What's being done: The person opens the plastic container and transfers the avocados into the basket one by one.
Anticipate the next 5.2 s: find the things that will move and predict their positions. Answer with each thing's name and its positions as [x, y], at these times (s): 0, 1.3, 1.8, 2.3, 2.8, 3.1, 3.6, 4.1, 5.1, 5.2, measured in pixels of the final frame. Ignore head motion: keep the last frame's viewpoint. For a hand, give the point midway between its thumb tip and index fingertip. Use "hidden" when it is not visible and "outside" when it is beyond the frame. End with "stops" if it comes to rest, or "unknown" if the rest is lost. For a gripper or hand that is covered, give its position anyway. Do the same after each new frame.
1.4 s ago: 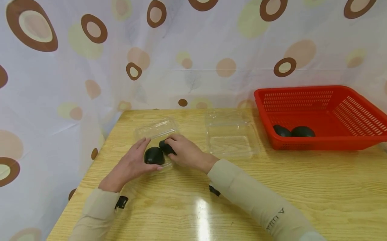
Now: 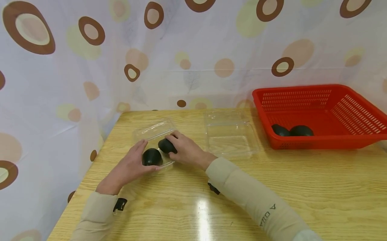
dark green avocado: [168, 145] [183, 131] [197, 124] [219, 115] [240, 109] [250, 108] [275, 108] [289, 112] [285, 120] [284, 120]
right hand: [173, 144] [188, 129] [201, 122] [222, 114] [242, 109] [253, 107] [275, 107] [289, 110] [286, 119] [286, 120]

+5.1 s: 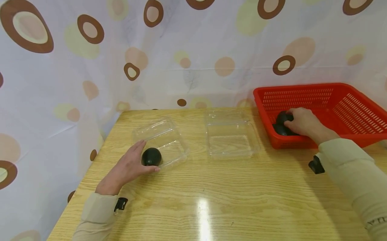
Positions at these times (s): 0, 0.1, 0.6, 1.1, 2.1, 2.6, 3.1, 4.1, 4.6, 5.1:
right hand: [287, 118] [287, 119] [284, 112] [268, 106] [218, 120] [189, 134] [171, 145] [157, 155] [156, 156] [155, 153]

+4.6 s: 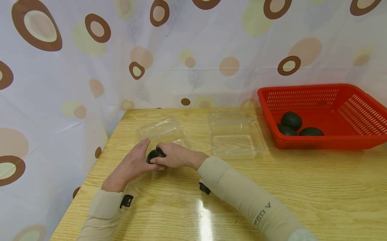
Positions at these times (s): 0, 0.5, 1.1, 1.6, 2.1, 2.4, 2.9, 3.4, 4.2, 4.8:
dark green avocado: [156, 157] [158, 157] [160, 155] [170, 148] [178, 142] [184, 138] [197, 132] [218, 124] [246, 120] [269, 116]
right hand: [160, 155] [160, 151] [162, 150] [171, 143] [179, 138] [185, 134] [198, 128] [218, 120] [247, 115] [268, 113]

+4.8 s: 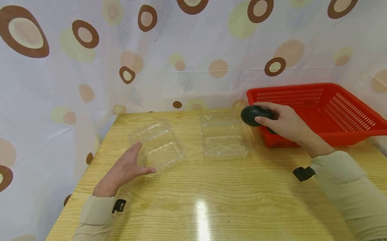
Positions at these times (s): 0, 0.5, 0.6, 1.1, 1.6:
dark green avocado: [256, 116] [276, 112] [280, 112] [299, 114] hidden
right hand: [256, 113] [276, 109] [280, 108] [296, 108] unknown

